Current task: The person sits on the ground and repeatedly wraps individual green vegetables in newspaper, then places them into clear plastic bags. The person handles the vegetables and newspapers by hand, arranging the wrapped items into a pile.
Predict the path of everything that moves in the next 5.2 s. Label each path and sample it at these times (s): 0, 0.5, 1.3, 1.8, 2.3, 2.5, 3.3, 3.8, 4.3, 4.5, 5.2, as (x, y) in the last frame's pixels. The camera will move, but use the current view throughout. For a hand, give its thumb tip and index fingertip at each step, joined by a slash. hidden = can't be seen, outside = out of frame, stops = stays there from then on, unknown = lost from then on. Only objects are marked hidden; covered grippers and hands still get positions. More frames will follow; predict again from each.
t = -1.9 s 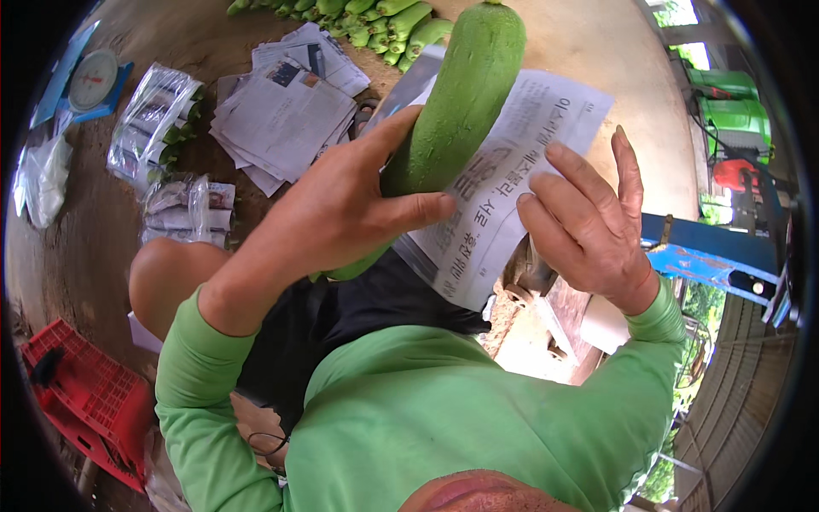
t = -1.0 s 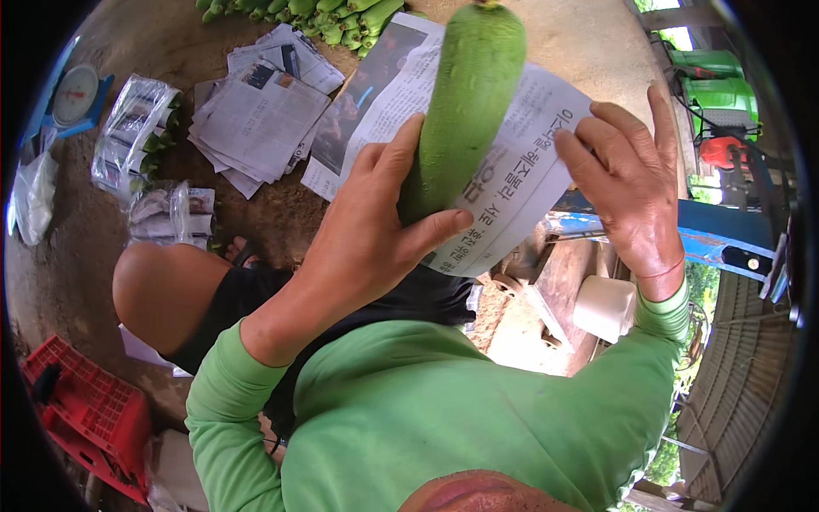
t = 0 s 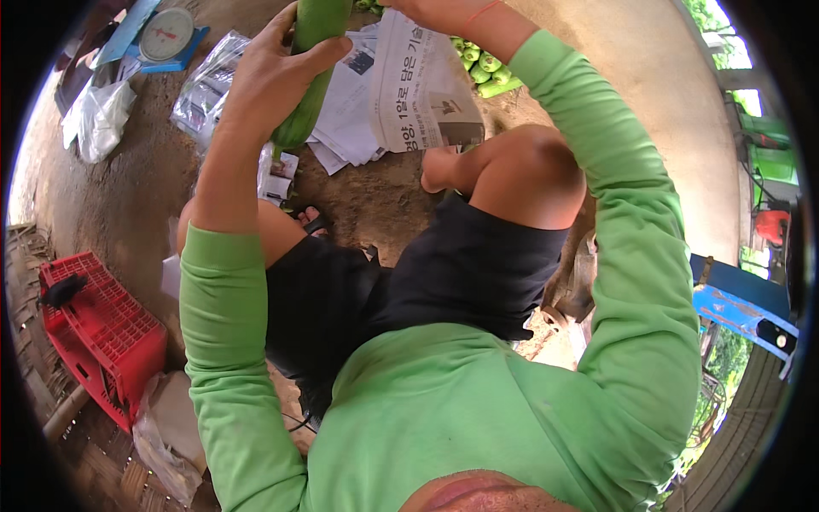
thick green gourd: (314, 51) (292, 40) (391, 77) (395, 97) (386, 100) hidden hidden hidden hidden hidden hidden
newspaper sheet with bold headline: (420, 83) (374, 43) (372, 91) (380, 81) (383, 92) (381, 92) (374, 95) (390, 86) (394, 101) (335, 105) (342, 120)
left hand: (349, 41)/(328, 5) (317, 41)/(290, 9) (372, 99)/(375, 72) (376, 116)/(380, 96) (377, 114)/(368, 108) (362, 103)/(354, 104) (374, 126)/(373, 106) (346, 85)/(351, 55) (327, 93)/(331, 76) (316, 138)/(329, 114) (304, 172)/(343, 140)
right hand: (399, 4)/(405, 7) (420, 27)/(416, 19) (414, 120)/(411, 118) (427, 90)/(426, 88) (416, 90)/(419, 90) (412, 88)/(413, 84) (390, 115)/(388, 105) (376, 89)/(366, 70) (383, 112)/(373, 81) (368, 91)/(355, 70) (426, 118)/(375, 58)

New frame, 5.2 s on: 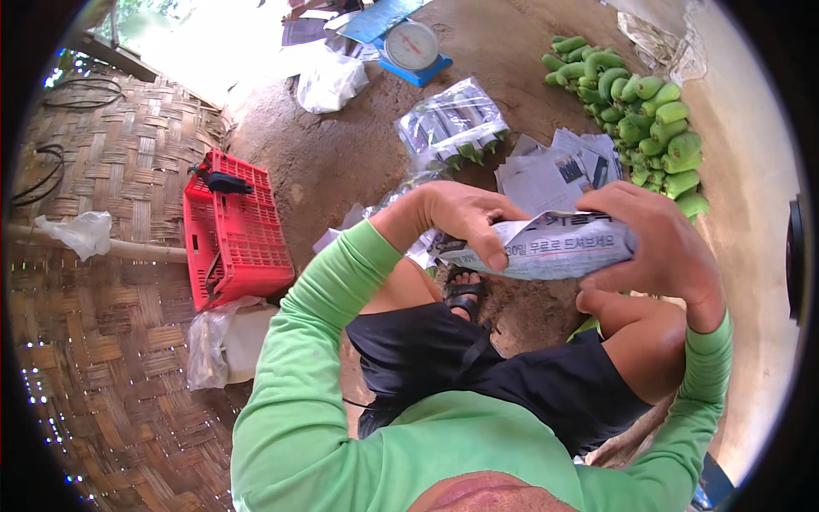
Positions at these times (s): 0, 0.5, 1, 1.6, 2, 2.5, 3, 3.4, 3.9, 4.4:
newspaper sheet with bold headline: (544, 247) (552, 161) (521, 110) (526, 104) (526, 173) (459, 237) (438, 227) (436, 215) hidden hidden
partly filled clear plastic bag: (390, 218) (390, 218) (390, 218) (390, 218) (413, 224) (415, 223) (412, 222) (415, 220) (421, 217) (442, 223)
left hand: (502, 273)/(535, 255) (567, 165)/(566, 174) (536, 105)/(546, 113) (527, 83)/(515, 90) (421, 214)/(409, 198) (427, 233)/(423, 231) (431, 241)/(427, 232) (439, 243)/(435, 236) (434, 247)/(426, 237) (375, 195)/(368, 183)
right hand: (598, 279)/(587, 213) (621, 154)/(638, 102) (551, 181)/(561, 117) (561, 164)/(563, 125) (553, 220)/(552, 206) (510, 276)/(508, 263) (447, 251)/(450, 237) (442, 241)/(449, 228) (435, 244)/(444, 230) (612, 139)/(616, 135)

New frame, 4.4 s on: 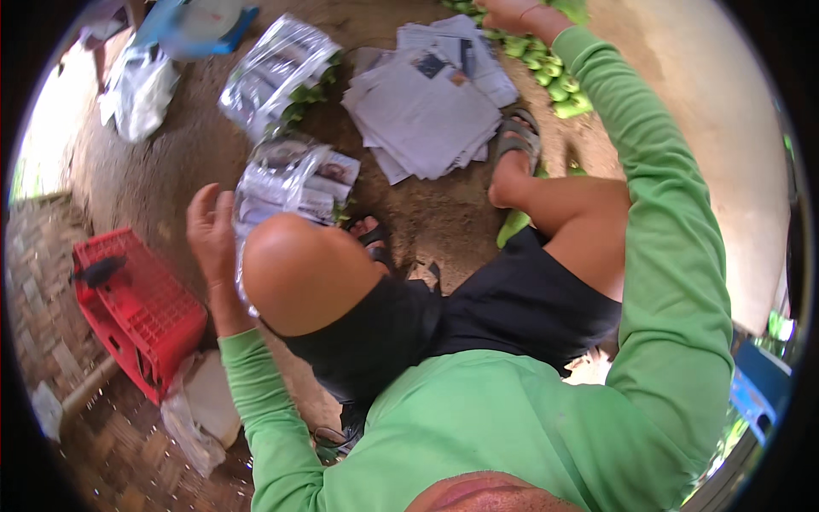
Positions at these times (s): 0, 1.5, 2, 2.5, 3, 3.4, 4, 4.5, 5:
long light green gourd: (514, 227) (548, 194) (634, 188) (713, 165) (611, 38) (542, 97) (638, 120) (663, 126) (636, 98)
left hand: (227, 197)/(215, 186) (391, 123)/(384, 100) (427, 137)/(421, 106) (469, 127)/(458, 93) (465, 28)/(443, 9) (372, 373)/(370, 369) (369, 394)/(364, 381) (387, 429)/(385, 419) (396, 369)/(389, 330)
right hand: (485, 19)/(488, 13) (514, 206)/(521, 205) (606, 180)/(602, 165) (695, 137)/(679, 111) (579, 12)/outside (507, 72)/(481, 56) (569, 69)/(516, 44) (569, 35)/(457, 26) (586, 46)/(536, 34)

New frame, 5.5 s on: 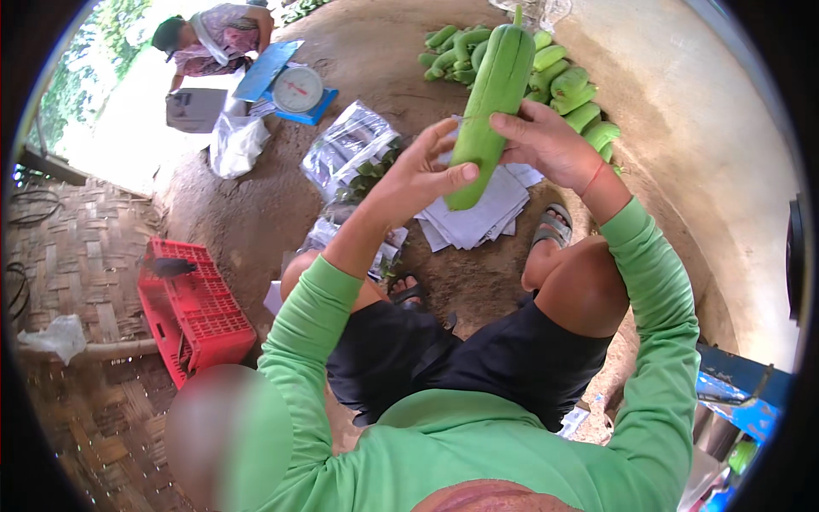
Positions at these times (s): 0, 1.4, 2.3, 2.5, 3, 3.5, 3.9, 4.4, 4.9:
long light green gourd: (490, 115) (392, 124) (367, 170) (354, 179) (387, 123) (429, 127) (433, 133) (440, 141) (478, 188)
newspaper sheet with small photo: (480, 211) (480, 211) (480, 211) (480, 211) (480, 211) (471, 196) (471, 195) (470, 196) (460, 190)
left hand: (474, 167)/(456, 124) (398, 121)/(409, 110) (373, 120)/(350, 93) (373, 135)/(343, 108) (414, 128)/(392, 101) (433, 143)/(422, 117) (430, 157)/(415, 129) (430, 166)/(419, 138) (459, 212)/(457, 187)
right hand: (496, 113)/(475, 110) (513, 128)/(511, 124) (528, 130)/(527, 128) (534, 175)/(534, 174) (520, 197)/(531, 193) (522, 195)/(528, 191) (523, 191)/(530, 187) (524, 187)/(527, 190) (516, 207)/(516, 207)

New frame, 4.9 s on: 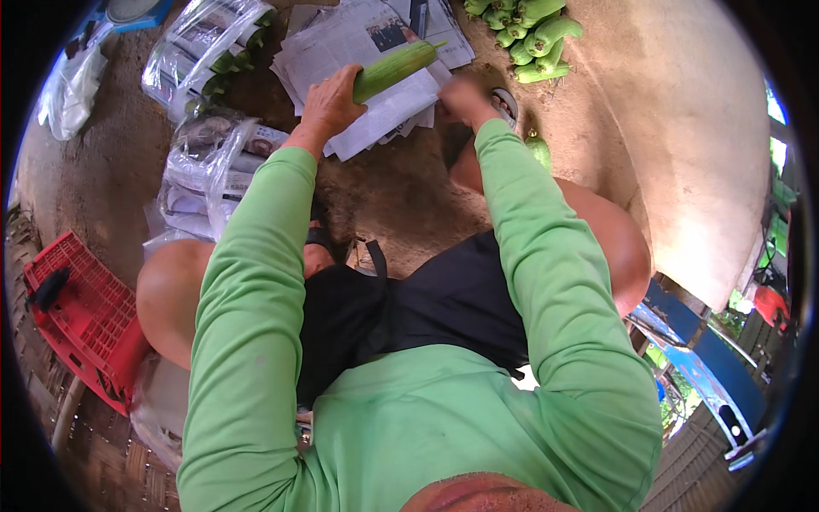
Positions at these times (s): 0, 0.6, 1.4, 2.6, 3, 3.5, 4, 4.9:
long light green gourd: (390, 70) (397, 95) hidden hidden hidden hidden hidden hidden
newspaper sheet with small photo: (365, 74) (367, 66) (373, 64) outside outside outside hidden outside
left hand: (362, 102)/(360, 69) (364, 119)/(368, 91) (378, 95)/(368, 87) outside outside outside outside outside
right hand: (435, 92)/(434, 91) (449, 86)/(448, 87) (442, 61)/(436, 64) unknown

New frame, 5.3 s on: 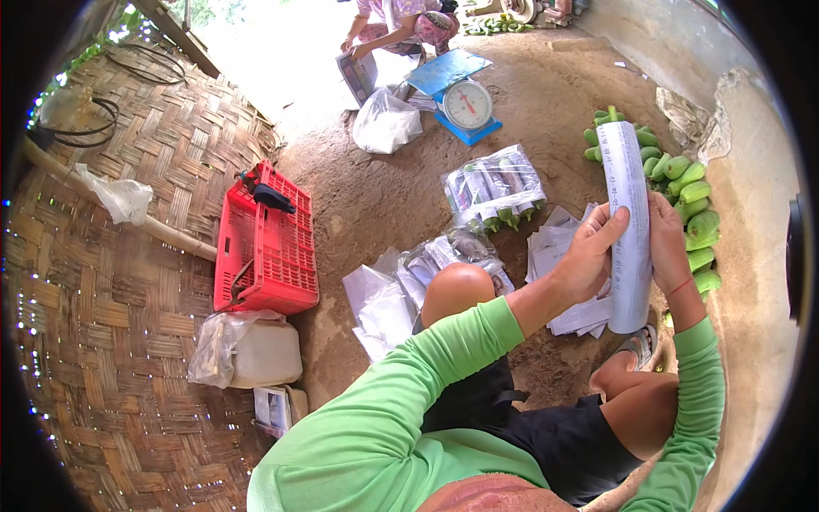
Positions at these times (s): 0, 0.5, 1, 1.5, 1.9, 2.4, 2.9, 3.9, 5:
newspaper sheet with small photo: (627, 224) (631, 219) (622, 228) (592, 292) (604, 309) (596, 299) stops
left hand: (619, 207)/(631, 205) (607, 204)/(633, 205) (649, 249)/(644, 223) (602, 321)/(612, 310) (582, 333)/(597, 301) (564, 311)/(578, 285) (565, 316)/(582, 287) (560, 306)/(582, 279) (565, 309)/(580, 276)
right hand: (648, 192)/(630, 198) (656, 192)/(626, 194) (643, 198)/(633, 179) (610, 287)/(599, 258) (607, 338)/(607, 291) (603, 327)/(597, 288) (606, 327)/(598, 298) (604, 323)/(593, 283) (606, 325)/(597, 284)

